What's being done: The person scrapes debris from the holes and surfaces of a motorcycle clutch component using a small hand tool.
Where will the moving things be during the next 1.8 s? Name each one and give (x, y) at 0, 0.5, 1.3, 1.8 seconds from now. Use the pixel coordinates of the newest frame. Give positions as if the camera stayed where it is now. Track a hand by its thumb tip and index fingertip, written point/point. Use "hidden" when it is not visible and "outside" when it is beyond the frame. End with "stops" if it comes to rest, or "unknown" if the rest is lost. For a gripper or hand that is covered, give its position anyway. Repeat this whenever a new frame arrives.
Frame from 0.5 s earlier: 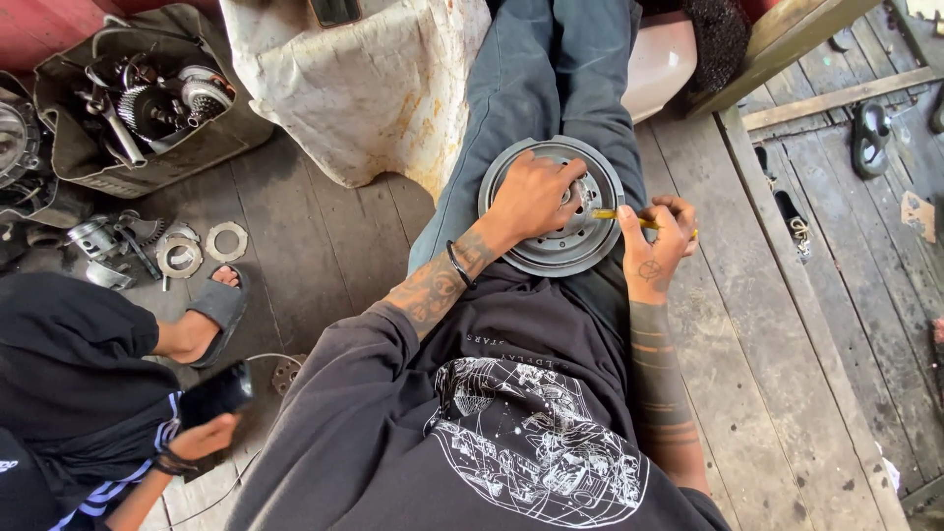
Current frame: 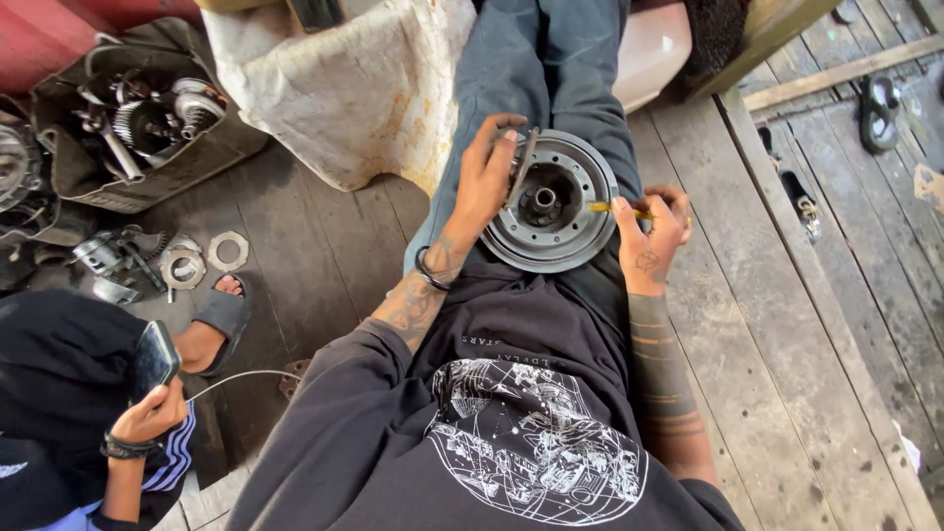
left hand: (507, 137)/(524, 119) (509, 140)/(526, 132) (506, 146)/(512, 132) (503, 158)/(510, 134)

